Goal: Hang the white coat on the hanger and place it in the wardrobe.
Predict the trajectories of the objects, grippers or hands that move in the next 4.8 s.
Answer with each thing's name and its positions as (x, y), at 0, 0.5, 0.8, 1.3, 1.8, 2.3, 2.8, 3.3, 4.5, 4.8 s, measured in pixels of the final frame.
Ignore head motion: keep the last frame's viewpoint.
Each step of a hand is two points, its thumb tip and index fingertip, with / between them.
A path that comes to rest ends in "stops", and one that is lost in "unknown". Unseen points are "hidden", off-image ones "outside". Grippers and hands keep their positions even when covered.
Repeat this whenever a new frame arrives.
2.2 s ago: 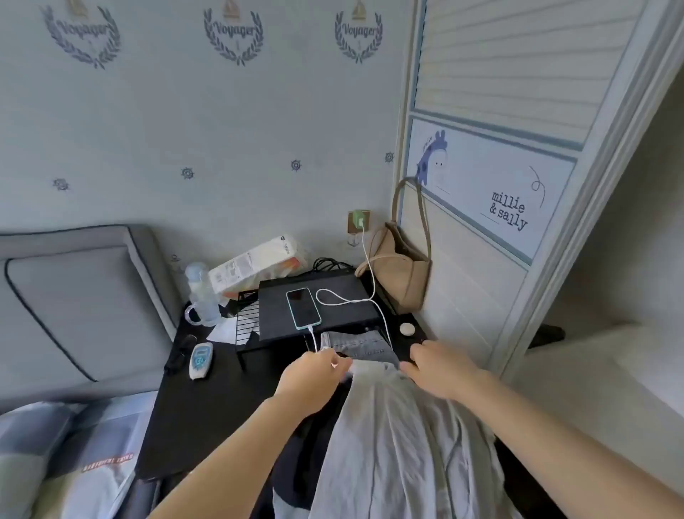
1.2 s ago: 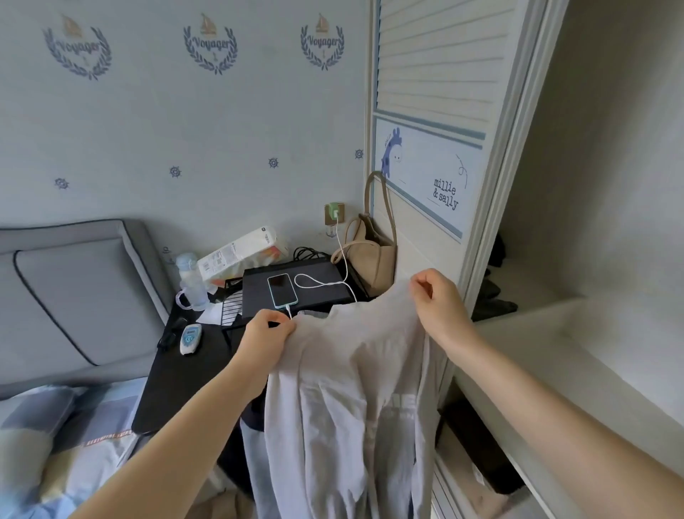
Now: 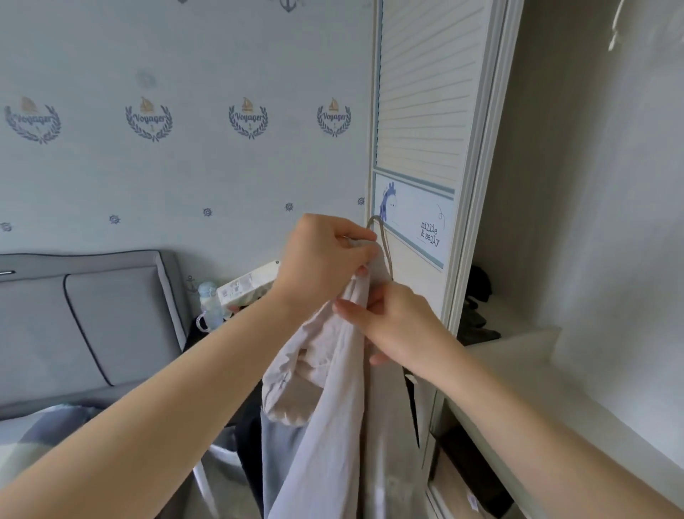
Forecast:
white zip-up coat: (342, 396) (373, 362) (391, 364) (402, 368) (423, 376) (460, 392) (515, 382) (532, 324) (642, 216) (655, 210)
left hand: (365, 251)/(378, 240) (359, 340)/(348, 265) (338, 319)/(340, 324) (320, 245)/(328, 242) (420, 319)/(413, 362) (399, 304)/(403, 301) (471, 281)/(455, 280) (527, 215)/(527, 222) outside/(669, 102) outside/(675, 104)
right hand: (337, 300)/(352, 320) (392, 254)/(389, 255) (370, 272)/(379, 233) (423, 302)/(445, 308) (448, 252)/(443, 242) (524, 293)/(526, 289) (592, 297)/(588, 294) (603, 288)/(622, 311) outside outside

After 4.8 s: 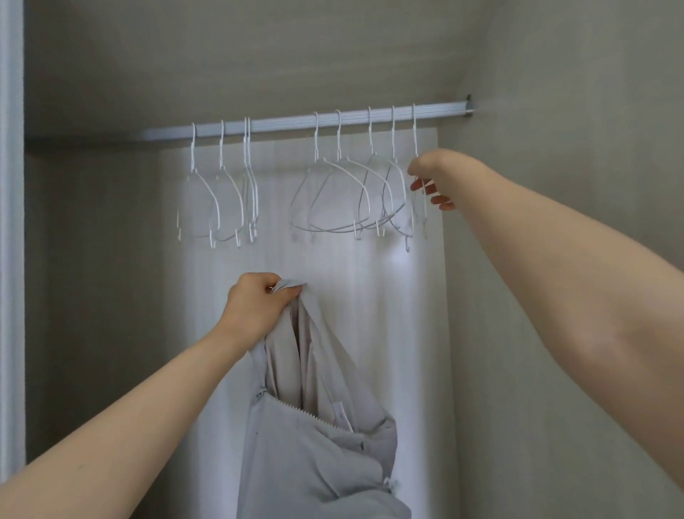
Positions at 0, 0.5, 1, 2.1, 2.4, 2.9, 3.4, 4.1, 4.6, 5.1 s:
white zip-up coat: (315, 433) (302, 449) outside outside outside outside outside outside outside outside
white wire hanger: (419, 187) (432, 156) (493, 241) outside outside outside outside outside outside outside
left hand: (297, 283)/(280, 304) (294, 305)/(269, 327) (272, 354)/(243, 382) outside outside outside outside outside outside outside
right hand: (419, 169)/(420, 189) (434, 137)/(429, 135) (480, 226)/(474, 224) outside outside outside outside outside outside outside

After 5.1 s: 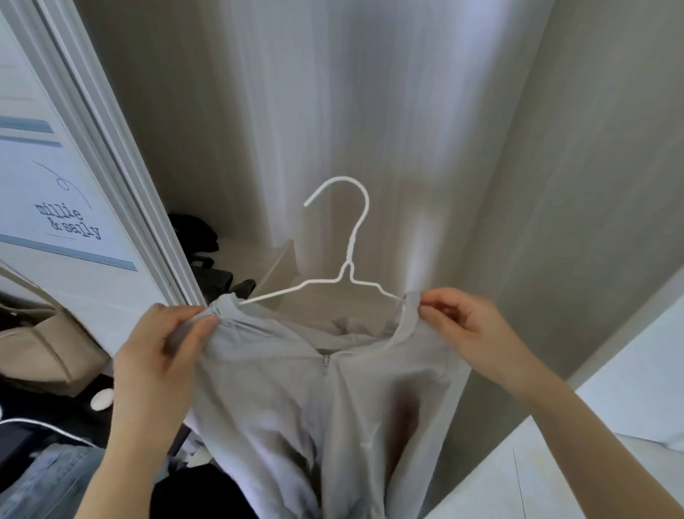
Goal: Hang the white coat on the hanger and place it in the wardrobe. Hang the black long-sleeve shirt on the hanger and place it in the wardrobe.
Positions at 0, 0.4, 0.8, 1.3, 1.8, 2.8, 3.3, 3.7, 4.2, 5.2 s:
white zip-up coat: (331, 412) (340, 376) (428, 320) (493, 287) (544, 92) outside (521, 74) (619, 65) stops
black long-sleeve shirt: (198, 494) (198, 494) (198, 494) (198, 494) (198, 494) (198, 494) (198, 494) (198, 494) (198, 494) (147, 511)
white wire hanger: (342, 294) (320, 250) (425, 121) outside hidden outside outside hidden hidden hidden
left hand: (211, 318)/(217, 321) (229, 273)/(231, 267) (396, 277)/(412, 252) (477, 234)/(471, 182) (537, 30)/(532, 42) outside (478, 74)/(490, 36) (300, 188)/(312, 171) outside outside
right hand: (419, 311)/(409, 312) (454, 297)/(439, 315) (515, 182)/(492, 208) outside/(552, 7) outside outside outside (352, 137)/(365, 109) (121, 464)/(123, 432) (84, 508)/outside

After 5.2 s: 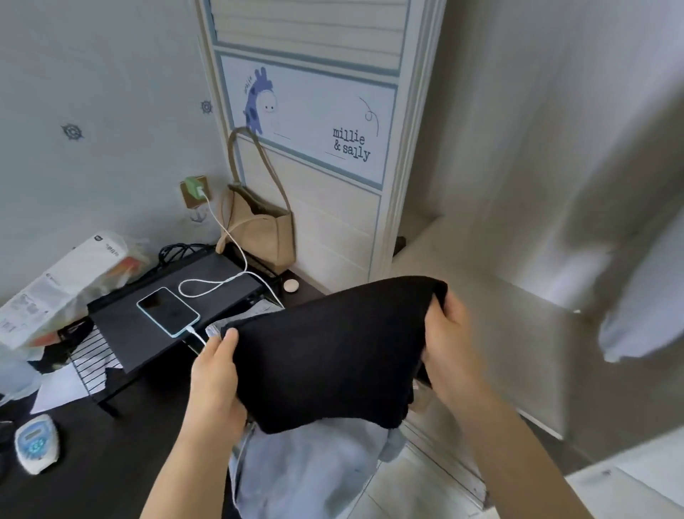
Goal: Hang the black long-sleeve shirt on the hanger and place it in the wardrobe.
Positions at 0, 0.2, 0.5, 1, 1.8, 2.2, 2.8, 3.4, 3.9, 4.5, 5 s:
black long-sleeve shirt: (331, 358) (408, 352) (553, 350) (613, 347) (581, 342) (601, 353) outside outside outside outside outside
left hand: (241, 328)/(251, 326) (306, 270)/(305, 271) (472, 229)/(488, 200) outside (612, 273)/(606, 179) (441, 285)/(446, 296) outside outside outside outside outside
right hand: (420, 289)/(403, 287) (545, 281)/(522, 281) outside outside outside outside outside outside outside outside outside

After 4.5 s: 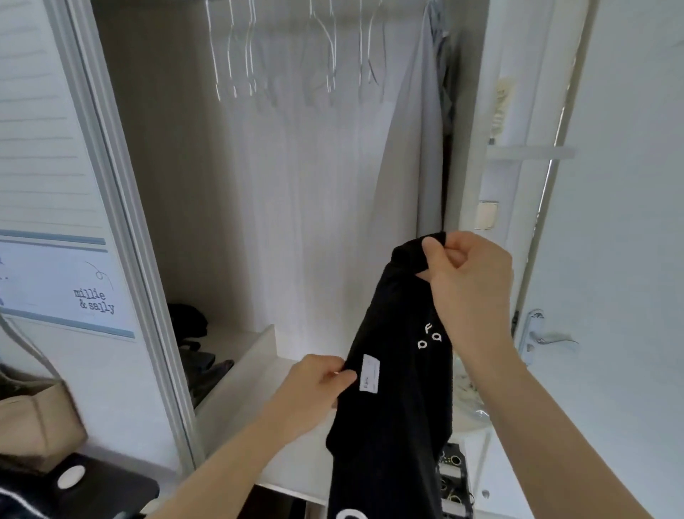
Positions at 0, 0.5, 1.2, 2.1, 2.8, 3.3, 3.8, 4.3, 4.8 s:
black long-sleeve shirt: (393, 401) (285, 353) (292, 311) (247, 239) (252, 203) (256, 216) (263, 294) (247, 341) (222, 345)
white wire hanger: (376, 48) (376, 48) (376, 48) (376, 48) (368, 45) (381, 9) (366, 161) (276, 234) (253, 240)
left hand: (353, 372)/(343, 393) (301, 268)/(290, 290) (233, 277)/(236, 278) (264, 155)/(262, 164) (250, 128)/(245, 139) (256, 151)/(237, 153) (259, 202)/(255, 208) (244, 239)/(240, 248) (216, 242)/(219, 248)
right hand: (430, 238)/(423, 253) (300, 295)/(310, 287) (316, 234)/(319, 245) (344, 106)/(348, 137) (376, 25)/(370, 41) outside (376, 135)/(366, 143) (314, 211)/(306, 219) (294, 226)/(298, 235)

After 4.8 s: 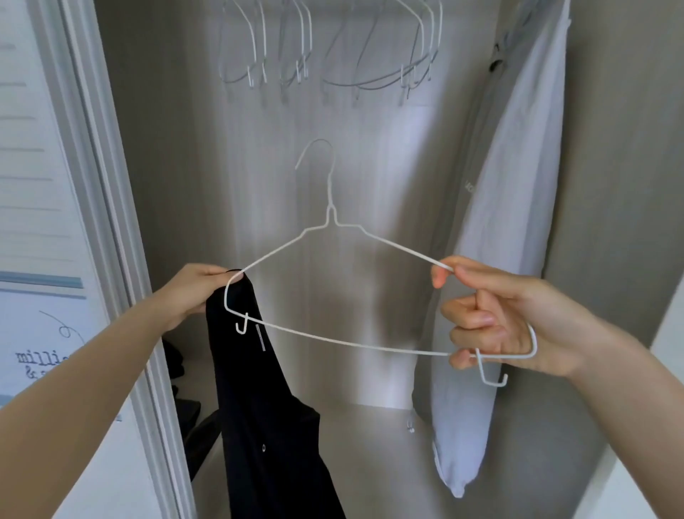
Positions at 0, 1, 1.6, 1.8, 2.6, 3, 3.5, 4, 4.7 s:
black long-sleeve shirt: (265, 428) (247, 384) (260, 381) (259, 384) (307, 387) (357, 365) (369, 348) (342, 328) (470, 283)
white wire hanger: (353, 289) (312, 299) (310, 263) (313, 262) (318, 280) (335, 250) (377, 226) (364, 220) (441, 166)
left hand: (247, 277)/(248, 285) (280, 228)/(281, 247) (266, 205)/(282, 221) (270, 206)/(286, 224) (307, 260)/(311, 264) (313, 244)/(310, 259) (310, 229)/(306, 238) (292, 212)/(291, 215) (432, 219)/(443, 209)
right hand: (451, 275)/(438, 285) (383, 313)/(362, 327) (385, 313)/(343, 312) (337, 370)/(327, 347) (416, 291)/(414, 303) (446, 248)/(442, 262) (465, 243)/(463, 259) (450, 268)/(457, 303) (511, 157)/(491, 188)

